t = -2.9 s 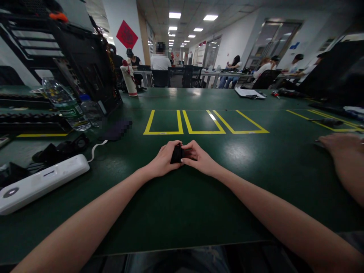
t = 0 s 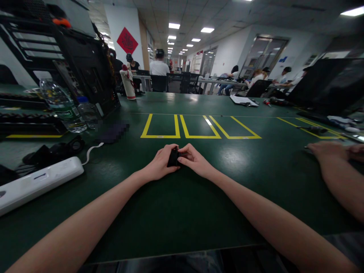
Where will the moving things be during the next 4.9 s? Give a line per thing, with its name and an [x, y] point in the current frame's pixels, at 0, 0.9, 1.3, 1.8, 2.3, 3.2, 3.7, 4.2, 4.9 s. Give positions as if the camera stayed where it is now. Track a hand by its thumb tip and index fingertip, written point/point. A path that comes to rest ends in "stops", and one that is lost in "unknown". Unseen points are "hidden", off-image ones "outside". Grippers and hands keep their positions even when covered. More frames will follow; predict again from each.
black plastic housing: [173, 158] [174, 157] [174, 157] [173, 156] [163, 159] [172, 157] stops
small round black part: hidden hidden hidden hidden [174, 158] [182, 157] hidden hidden [181, 156]
left hand: [179, 168]/[181, 147] [178, 167]/[181, 147] [178, 167]/[181, 147] [180, 169]/[179, 143] [125, 123]/[120, 113] [179, 168]/[179, 147] stops

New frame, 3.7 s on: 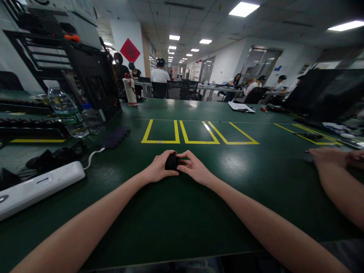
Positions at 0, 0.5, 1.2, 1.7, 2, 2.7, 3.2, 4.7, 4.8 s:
black plastic housing: [171, 162] [171, 161] [171, 161] [171, 161] [171, 161] [171, 161] [168, 162] [110, 195] [131, 184]
small round black part: hidden hidden [181, 161] [180, 160] [180, 162] [183, 161] [192, 158] hidden hidden
left hand: [178, 173]/[178, 153] [178, 172]/[178, 152] [178, 171]/[177, 152] [178, 171]/[176, 152] [178, 171]/[177, 153] [178, 171]/[176, 152] [174, 171]/[171, 152] [124, 200]/[124, 175] [137, 193]/[137, 169]
right hand: [179, 168]/[178, 158] [179, 167]/[178, 157] [179, 169]/[176, 158] [180, 166]/[176, 157] [180, 168]/[176, 158] [186, 165]/[184, 153] [190, 161]/[191, 151] [116, 200]/[118, 181] [135, 188]/[136, 174]

